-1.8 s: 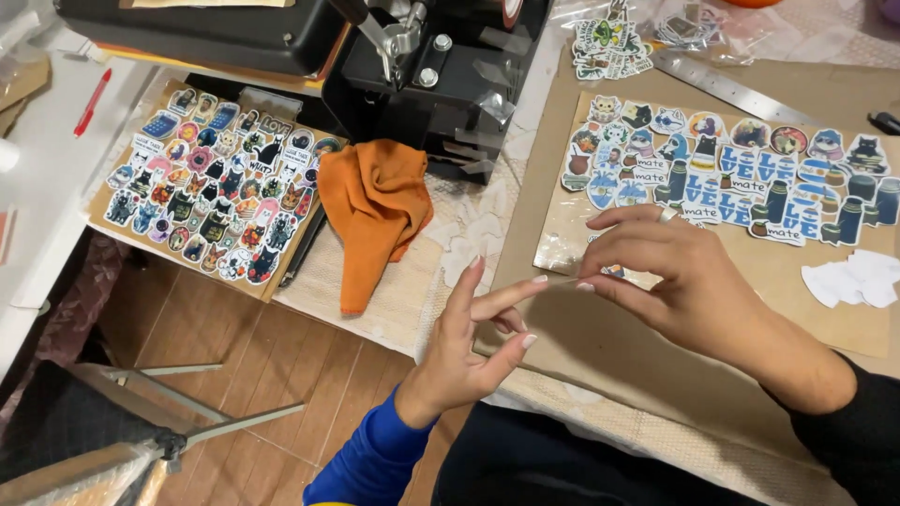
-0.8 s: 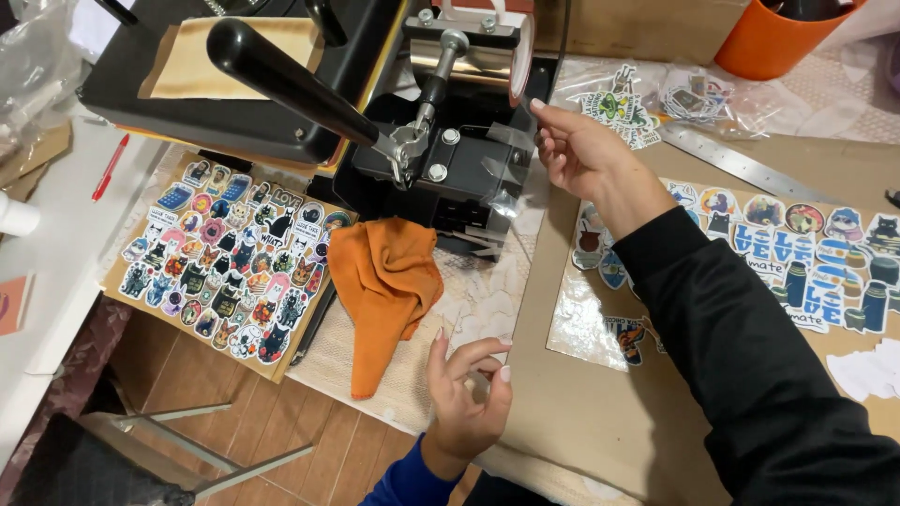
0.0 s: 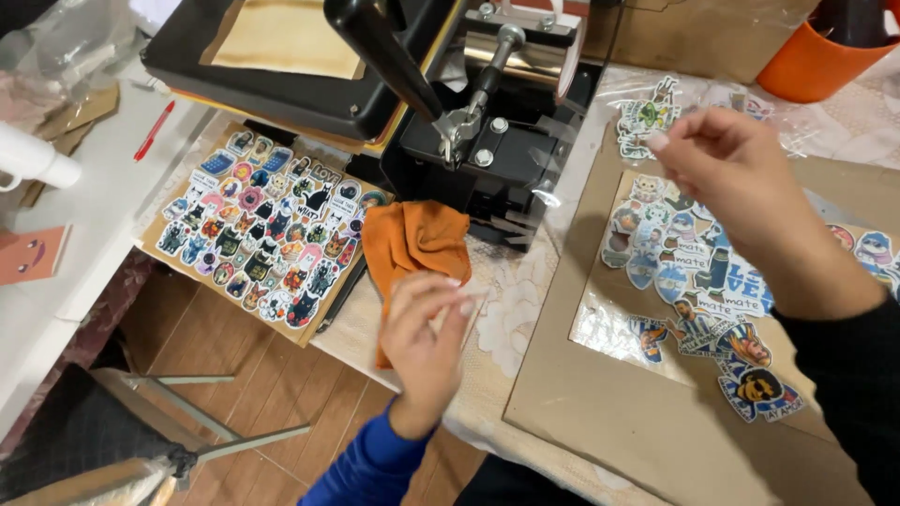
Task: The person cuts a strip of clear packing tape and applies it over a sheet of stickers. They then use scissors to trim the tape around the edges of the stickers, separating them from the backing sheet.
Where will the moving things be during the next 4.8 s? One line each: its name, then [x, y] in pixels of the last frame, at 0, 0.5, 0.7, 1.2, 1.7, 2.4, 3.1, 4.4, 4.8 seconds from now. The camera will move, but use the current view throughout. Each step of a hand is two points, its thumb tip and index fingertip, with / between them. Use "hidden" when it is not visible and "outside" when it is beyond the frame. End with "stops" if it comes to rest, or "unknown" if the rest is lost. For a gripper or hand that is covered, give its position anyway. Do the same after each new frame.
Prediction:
strip of clear tape: hidden hidden hidden hidden hidden [550, 240] [513, 276] [606, 356] [639, 367]
left hand: [474, 300]/[471, 295] [457, 192]/[424, 194] [442, 206]/[397, 190] [385, 195]/[347, 165] [390, 182]/[346, 158] [474, 279]/[472, 289] [476, 286]/[473, 296] [547, 300]/[541, 303] [526, 263]/[511, 264]
right hand: [655, 140]/[666, 154] [782, 205]/[796, 217] [805, 210]/[820, 237] [798, 225]/[806, 235] [806, 221]/[820, 245] [568, 256]/[567, 232] [545, 266]/[543, 256] [639, 371]/[652, 380] [676, 382]/[675, 380]

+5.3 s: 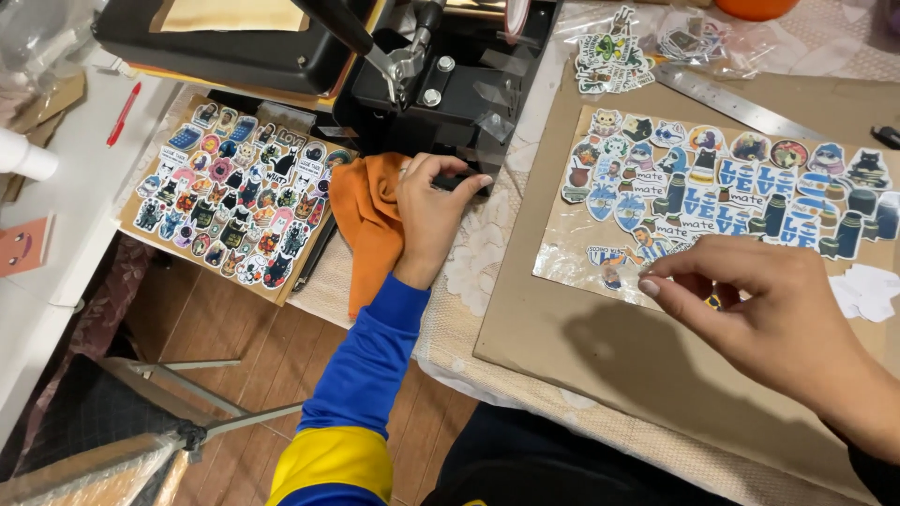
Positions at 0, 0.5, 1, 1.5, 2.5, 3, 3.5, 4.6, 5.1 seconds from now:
strip of clear tape: [619, 281] [684, 302] [744, 365] [754, 348] [763, 324] [765, 323] [782, 328] [772, 303] [849, 363]
left hand: [489, 177]/[467, 173] [492, 195]/[465, 183] [764, 424]/[772, 373] [762, 402]/[777, 356] [759, 320]/[758, 316] [764, 312]/[765, 311] [773, 322]/[777, 316] [746, 302]/[747, 288] [808, 372]/[804, 361]
right hand: [653, 288]/[651, 293] [771, 301]/[708, 313] [703, 398]/[741, 394] [709, 397]/[739, 386] [784, 325]/[786, 346] [767, 339]/[769, 343] [789, 329]/[797, 329] outside outside

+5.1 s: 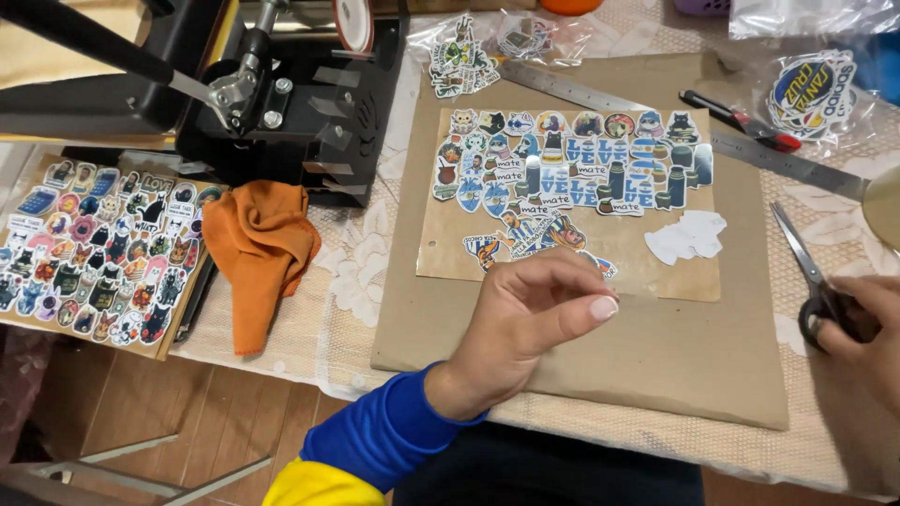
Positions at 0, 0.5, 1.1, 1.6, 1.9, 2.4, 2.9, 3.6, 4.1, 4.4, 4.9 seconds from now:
black-handled scissors: [820, 288] [881, 370] [710, 398] [715, 398] [723, 352] [706, 354] [833, 316] [821, 289] stops
curly-haired footballer face sticker: [602, 267] [602, 267] [602, 267] [602, 267] [602, 267] [602, 267] [602, 267] [564, 273] [604, 260] [598, 270] [585, 252]
strip of clear tape: [636, 292] [699, 308] [701, 316] [694, 312] [586, 199] [634, 174] [454, 212] [426, 240] [544, 220] [519, 202] [483, 199]
left hand: [609, 308]/[602, 299] [655, 337]/[657, 325] [671, 323]/[681, 311] [675, 319]/[678, 306] [617, 299]/[575, 209] [636, 280]/[632, 172] [490, 271]/[453, 212] [458, 283]/[421, 239] [573, 304]/[542, 225] [576, 278]/[518, 203] [541, 271]/[477, 196]
right hand: [821, 323]/[826, 285] [799, 388]/[836, 337] [636, 427]/[665, 397] [637, 412]/[671, 391] [695, 344]/[718, 350] [741, 351]/[722, 330] [820, 358]/[829, 328] [563, 288]/[586, 287] [636, 242]/[629, 283] [625, 252]/[606, 254] [608, 259]/[602, 262]

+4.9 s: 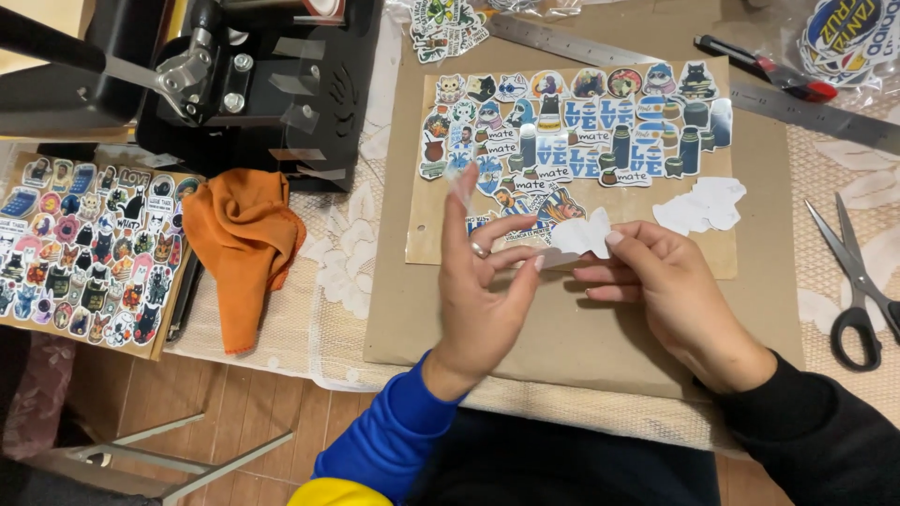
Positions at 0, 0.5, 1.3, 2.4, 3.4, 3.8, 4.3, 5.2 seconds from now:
black-handled scissors: [858, 278] [858, 278] [858, 278] [858, 278] [858, 278] [854, 285] [814, 302] [669, 363]
curly-haired footballer face sticker: [581, 235] [593, 223] [594, 227] [719, 217] stops
strip of clear tape: [461, 183] [520, 163] [510, 156] [577, 279] [603, 288] [582, 265] [649, 264] [666, 280]
left hand: [531, 259]/[453, 182] [586, 256]/[519, 168] [598, 241]/[507, 157] [559, 308]/[567, 284] [563, 291]/[562, 284] [565, 284]/[560, 273] [586, 280]/[594, 272] [617, 285]/[623, 275]
right hand: [608, 239]/[601, 242] [618, 233]/[615, 243] [613, 259]/[606, 253] [592, 282]/[592, 277] [733, 277]/[778, 222] [852, 321]/[858, 284] unknown

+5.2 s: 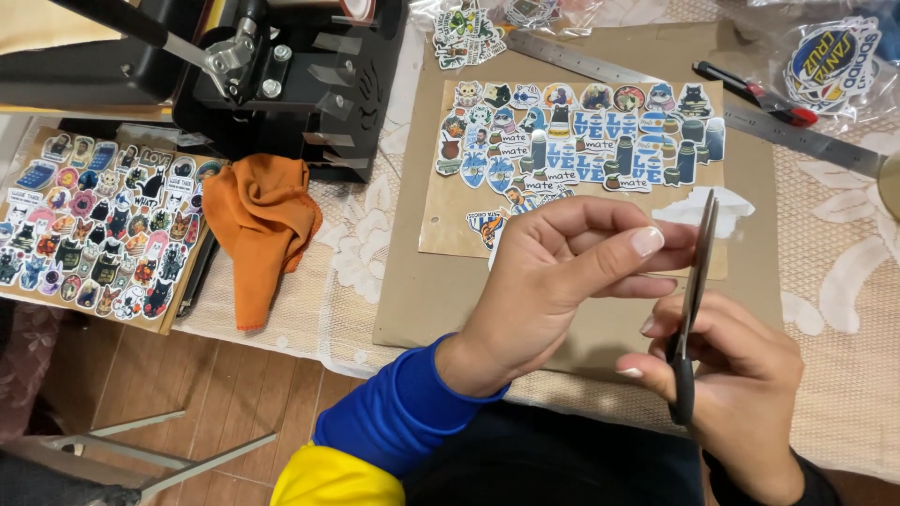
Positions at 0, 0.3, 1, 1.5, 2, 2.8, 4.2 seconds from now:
black-handled scissors: [686, 323] [695, 323] [663, 305] [680, 291] [691, 284] [663, 275] [665, 279]
strip of clear tape: [692, 239] [673, 245] [589, 109] [498, 166] [503, 164] [506, 149] [554, 244]
left hand: [648, 244]/[652, 237] [634, 239]/[638, 232] [606, 237]/[581, 113] [511, 269]/[498, 167] [505, 257]/[502, 162] [507, 250]/[506, 157] [543, 263]/[542, 256]
right hand: [619, 361]/[656, 349] [622, 342]/[666, 324] [670, 302]/[685, 301] [681, 327]/[695, 296] [680, 315]/[702, 292] [677, 324]/[688, 295] [681, 318]/[687, 279]

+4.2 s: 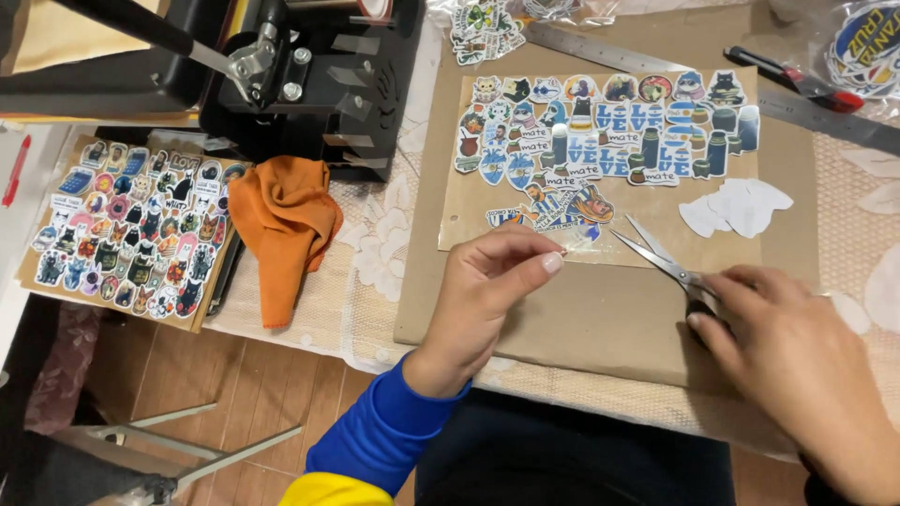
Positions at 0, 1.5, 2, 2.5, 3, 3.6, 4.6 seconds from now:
black-handled scissors: [686, 278] [691, 347] [684, 345] [686, 348] [688, 347] [722, 301] [631, 237]
strip of clear tape: [570, 245] [691, 259] [681, 262] [687, 266] [690, 265] hidden hidden
left hand: [558, 264]/[557, 257] [664, 267]/[676, 254] [662, 277]/[665, 263] [662, 276]/[671, 263] [668, 274]/[677, 264] [524, 243]/[522, 207] [487, 220]/[507, 189]
right hand: [705, 317]/[711, 277] [623, 381]/[658, 352] [618, 374]/[649, 329] [619, 380]/[646, 334] [620, 375]/[647, 315] [666, 318]/[701, 306] [596, 264]/[609, 248]

